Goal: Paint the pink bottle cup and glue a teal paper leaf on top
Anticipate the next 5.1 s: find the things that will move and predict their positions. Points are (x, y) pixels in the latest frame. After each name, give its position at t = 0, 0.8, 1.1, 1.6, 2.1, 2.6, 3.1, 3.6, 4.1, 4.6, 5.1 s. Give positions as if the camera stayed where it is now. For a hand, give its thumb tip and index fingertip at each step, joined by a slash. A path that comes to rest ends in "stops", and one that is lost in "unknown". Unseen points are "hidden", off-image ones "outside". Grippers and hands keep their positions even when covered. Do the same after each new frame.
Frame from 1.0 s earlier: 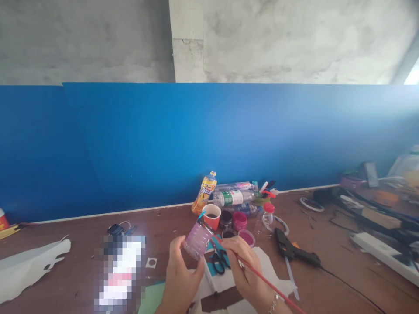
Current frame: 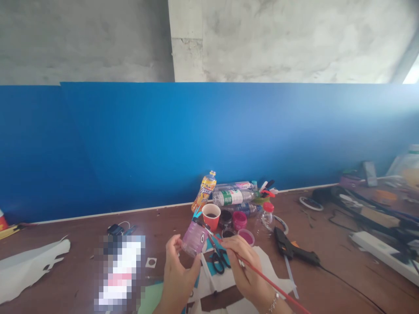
long red paintbrush: (259, 272) (264, 272) (265, 272) (271, 269) (261, 236) (270, 265) (272, 256) (270, 264) (274, 276) stops
left hand: (195, 251)/(179, 236) (192, 247)/(178, 236) (190, 247)/(177, 236) (183, 241)/(178, 236) (176, 243)/(184, 244) (181, 247)/(185, 245) (180, 247)/(186, 246) (180, 248)/(183, 247) (178, 248)/(185, 247) (180, 249)/(187, 246) (180, 252)/(188, 248)
right hand: (231, 251)/(222, 249) (232, 250)/(224, 250) (232, 250)/(224, 249) (236, 244)/(228, 241) (244, 228)/(235, 228) (234, 243)/(226, 243) (237, 240)/(231, 242) (231, 241)/(228, 239) (230, 246)/(224, 245) stops

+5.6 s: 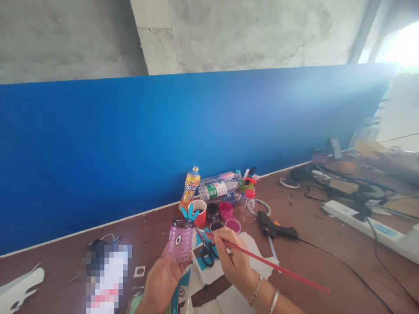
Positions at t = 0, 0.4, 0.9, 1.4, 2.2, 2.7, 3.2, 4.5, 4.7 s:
pink bottle cup with eyes and teal leaves: (181, 240) (181, 240) (182, 239) (184, 239) (174, 235) (178, 232) (178, 231) stops
long red paintbrush: (261, 259) (262, 258) (262, 257) (262, 258) (260, 230) (244, 220) (241, 221) (232, 223) (227, 225)
left hand: (171, 252)/(180, 241) (172, 252)/(179, 239) (173, 251)/(179, 237) (178, 250)/(175, 239) (168, 247)/(173, 246) (171, 244)/(176, 233) (174, 242)/(174, 235) (173, 241)/(169, 235) (173, 240)/(170, 235)
right hand: (217, 239)/(211, 240) (219, 239)/(212, 240) (219, 240)/(213, 241) (218, 241)/(213, 242) (230, 221)/(227, 229) (228, 216)/(228, 220) (226, 218)/(228, 221) (221, 223)/(223, 227) (217, 225)/(220, 229)

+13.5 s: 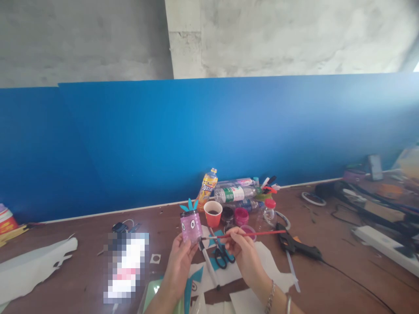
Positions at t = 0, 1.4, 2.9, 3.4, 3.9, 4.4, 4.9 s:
long red paintbrush: (244, 235) (242, 234) (261, 254) (262, 264) (263, 271) (263, 260) (263, 264)
right hand: (230, 232)/(229, 236) (230, 231)/(229, 235) (226, 241)/(222, 245) (225, 247)/(220, 249) (224, 250)/(219, 251) (227, 244)/(222, 245) (226, 245)/(220, 247)

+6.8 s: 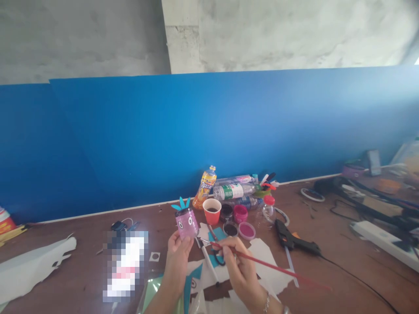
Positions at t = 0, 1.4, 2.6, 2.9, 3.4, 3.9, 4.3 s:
long red paintbrush: (263, 263) (239, 234) (241, 235) (242, 234) (242, 235) (242, 235) (246, 237)
left hand: (187, 234)/(181, 231) (185, 237)/(190, 235) stops
right hand: (225, 246)/(219, 249) (229, 230)/(227, 235) (229, 230)/(227, 235) (228, 230)/(227, 236) (229, 230)/(228, 237) (229, 230)/(228, 237) (227, 233)/(226, 240)

